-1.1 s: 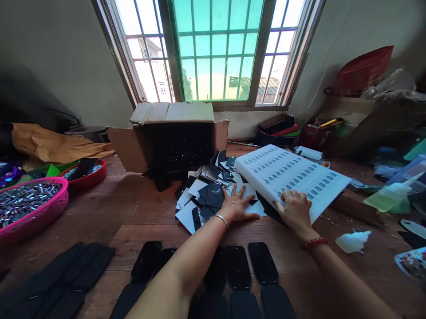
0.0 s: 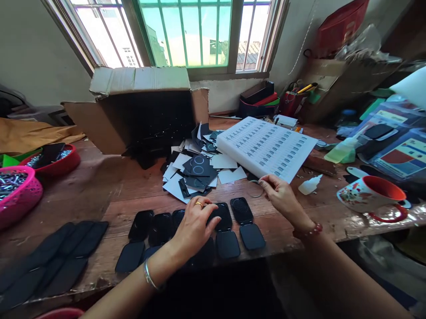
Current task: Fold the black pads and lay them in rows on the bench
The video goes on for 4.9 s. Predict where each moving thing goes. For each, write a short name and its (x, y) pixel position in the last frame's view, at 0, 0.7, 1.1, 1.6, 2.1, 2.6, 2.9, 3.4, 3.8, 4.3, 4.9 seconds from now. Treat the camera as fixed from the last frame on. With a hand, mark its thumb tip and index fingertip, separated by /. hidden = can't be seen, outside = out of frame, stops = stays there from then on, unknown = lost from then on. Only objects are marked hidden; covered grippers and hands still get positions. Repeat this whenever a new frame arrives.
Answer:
thin silver ring: (256, 189) (240, 205) stops
thin silver ring: hidden hidden hidden hidden hidden hidden (243, 178) (220, 211) stops
left hand: (217, 217)/(220, 209) (236, 226)/(233, 210) (241, 233)/(236, 218) (240, 226)/(235, 213) (237, 223)/(235, 209) (212, 227)/(213, 220) (214, 232)/(215, 225) (217, 235)/(217, 227) (216, 235)/(217, 225) (205, 229)/(209, 221) (192, 238)/(195, 226)
right hand: (260, 180)/(259, 185) (245, 198)/(244, 203) (244, 198)/(245, 204) (244, 200)/(243, 204) (247, 195)/(247, 199) (263, 163)/(262, 164) (248, 175)/(247, 175) (225, 205)/(223, 207) (226, 207)/(222, 210) (268, 159)/(265, 160) (252, 161)/(251, 163)

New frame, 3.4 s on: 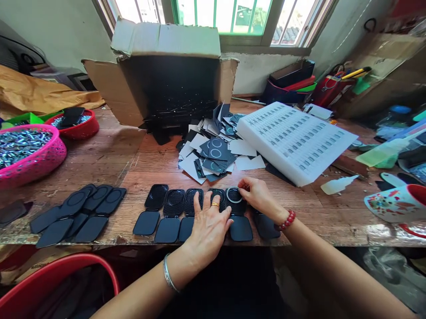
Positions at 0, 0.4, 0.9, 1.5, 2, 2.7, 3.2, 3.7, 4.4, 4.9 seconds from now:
thin silver ring: hidden hidden hidden (276, 149) (215, 196) stops
thin silver ring: hidden hidden hidden hidden hidden hidden (289, 151) (200, 192) (196, 197) (194, 197)
left hand: (230, 218)/(230, 210) (229, 217)/(231, 208) (219, 210)/(224, 203) (205, 216)/(209, 205) (210, 221)/(210, 210) (209, 214)/(212, 202) (185, 211)/(187, 203) (185, 220)/(188, 209) (185, 216)/(189, 204) (189, 207)/(189, 196)
right hand: (241, 190)/(238, 192) (241, 192)/(237, 195) (295, 149)/(291, 151) (280, 148)/(278, 151) (218, 189)/(217, 191) (261, 165)/(255, 168) (291, 146)/(297, 148) (203, 186)/(202, 186) (200, 195)/(198, 203) (287, 144)/(280, 148)

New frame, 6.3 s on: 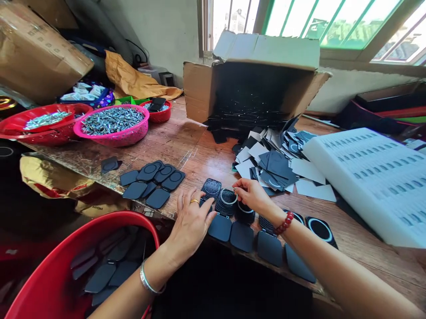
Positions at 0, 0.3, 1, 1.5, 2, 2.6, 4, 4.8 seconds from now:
left hand: (212, 211)/(214, 200) (215, 211)/(220, 200) (214, 204)/(217, 192) unknown
right hand: (234, 189)/(232, 191) (232, 190)/(230, 194) (277, 182)/(273, 185) (396, 192)/(396, 195) unknown

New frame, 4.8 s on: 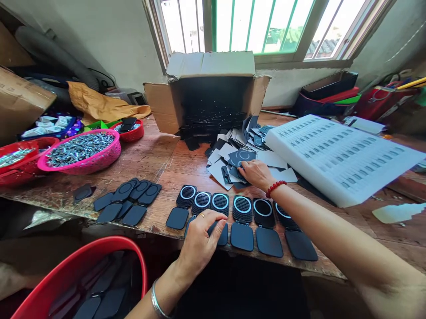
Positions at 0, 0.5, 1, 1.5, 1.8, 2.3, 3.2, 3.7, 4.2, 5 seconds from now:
black sticker sheet with white backing: (242, 159) (238, 164) (214, 203) (222, 237) (224, 224) (235, 213) (261, 231) outside hidden hidden
black square cover with embossed circle: hidden hidden hidden hidden (259, 199) (194, 235) (215, 232) outside (247, 268) (179, 216)
black square cover with embossed circle: hidden hidden hidden hidden hidden hidden (313, 282) outside (324, 257) (209, 200)
left hand: (224, 220)/(229, 221) (205, 210)/(214, 209) (216, 212)/(215, 207) (225, 225)/(230, 222) (220, 221)/(220, 220) (221, 219)/(219, 212) (253, 219)/(246, 230) outside (287, 258)/(276, 253) (187, 209)/(178, 191)
right hand: (239, 168)/(243, 170) (242, 161)/(243, 164) (225, 210)/(214, 205) (225, 215)/(222, 220) (269, 188)/(271, 194) (214, 258)/(199, 250) (363, 295)/(359, 300) outside unknown

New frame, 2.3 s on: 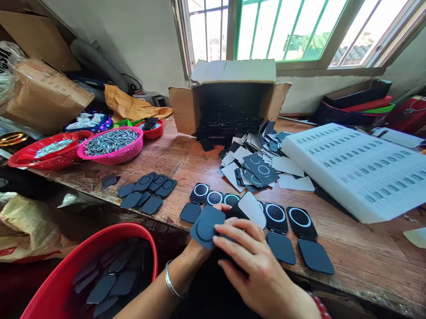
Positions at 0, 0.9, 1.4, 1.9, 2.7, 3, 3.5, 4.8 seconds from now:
hinged black pad: (195, 203) (195, 203) (195, 203) (195, 203) (195, 201) (185, 197) hidden (222, 226)
black sticker sheet with white backing: (248, 213) (274, 232) outside hidden hidden hidden hidden hidden
black square cover with embossed circle: (208, 227) (229, 227) outside (258, 265) (192, 210) (178, 203) hidden (197, 221)
black square cover with embossed circle: hidden (362, 287) outside (368, 279) (198, 190) (205, 192) (202, 191) (234, 212)
left hand: (233, 217)/(232, 210) (267, 219)/(259, 230) outside (301, 262)/(289, 255) (199, 205)/(192, 187) (191, 199)/(186, 184) unknown
right hand: (228, 249)/(215, 239) (384, 305)/(379, 307) outside unknown

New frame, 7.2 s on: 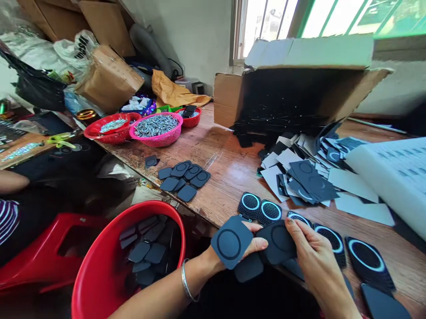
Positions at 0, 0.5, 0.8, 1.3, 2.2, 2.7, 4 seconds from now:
hinged black pad: (264, 254) (191, 182) stops
hinged black pad: (247, 216) (247, 216) (247, 216) (248, 210) (238, 213) (240, 230) (245, 241)
black square cover with embossed circle: (232, 242) (175, 177) (192, 192) (262, 238) (304, 232) (270, 224) (265, 233)
black square cover with embossed circle: (278, 240) (195, 173) stops
left hand: (272, 244)/(274, 245) (188, 170)/(187, 169) (211, 181)/(210, 171) (263, 225)/(277, 208) (245, 221)/(242, 194) (247, 226)/(249, 220) (251, 234)/(259, 229)
right hand: (284, 221)/(285, 237) (272, 235)/(270, 238) (262, 236)/(259, 238) (279, 283)/(252, 262) (327, 242)/(326, 247) (287, 223)/(285, 224) (280, 229)/(282, 235)

